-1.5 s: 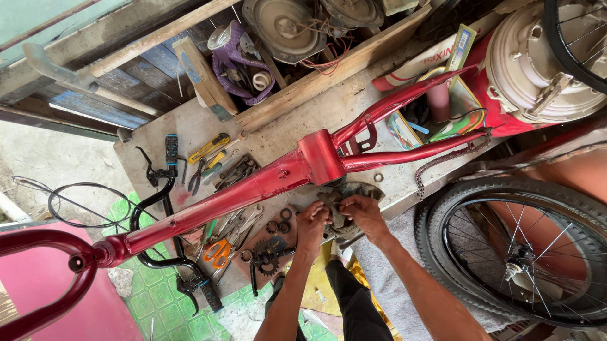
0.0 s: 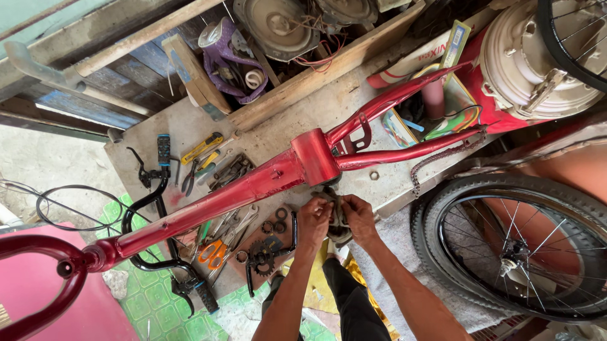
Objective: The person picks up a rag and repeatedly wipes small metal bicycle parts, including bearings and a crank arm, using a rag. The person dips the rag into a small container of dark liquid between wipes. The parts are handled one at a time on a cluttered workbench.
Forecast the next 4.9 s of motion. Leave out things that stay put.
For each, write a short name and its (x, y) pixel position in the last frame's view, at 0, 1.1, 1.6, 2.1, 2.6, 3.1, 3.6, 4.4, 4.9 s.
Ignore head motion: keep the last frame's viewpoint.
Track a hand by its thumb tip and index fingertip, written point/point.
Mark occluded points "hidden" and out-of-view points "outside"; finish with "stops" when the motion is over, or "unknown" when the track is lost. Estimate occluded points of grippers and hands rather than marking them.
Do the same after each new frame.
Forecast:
small metal bearing ring: (332, 205) (331, 208) (334, 206) (327, 212) (325, 203) (332, 212) (321, 207) (312, 212) (311, 208)
left hand: (332, 204)/(330, 205) (331, 212)/(331, 208) (332, 208)/(329, 204) (329, 210)/(329, 206) (329, 204)/(330, 206) (337, 210)/(337, 210) (329, 206)/(330, 207) (318, 211)/(317, 213) (315, 211)/(313, 205)
right hand: (340, 201)/(335, 202) (343, 207)/(338, 205) (343, 204)/(342, 201) (350, 199)/(347, 197) (354, 202)/(350, 200) (347, 199)/(344, 198) (360, 202)/(361, 195) (368, 169)/(368, 166) (349, 209)/(346, 195)

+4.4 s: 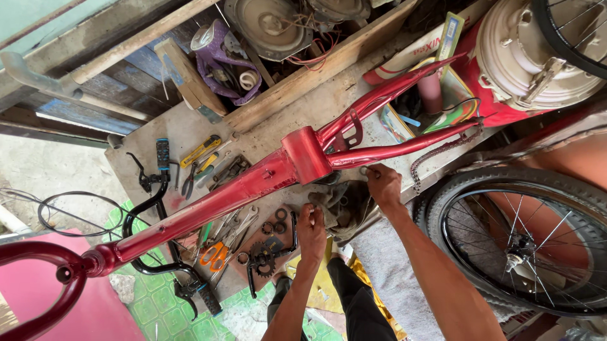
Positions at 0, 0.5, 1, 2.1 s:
right hand: (367, 166)/(368, 164) (350, 208)/(347, 193) (348, 207)/(346, 194) (368, 205)/(379, 190)

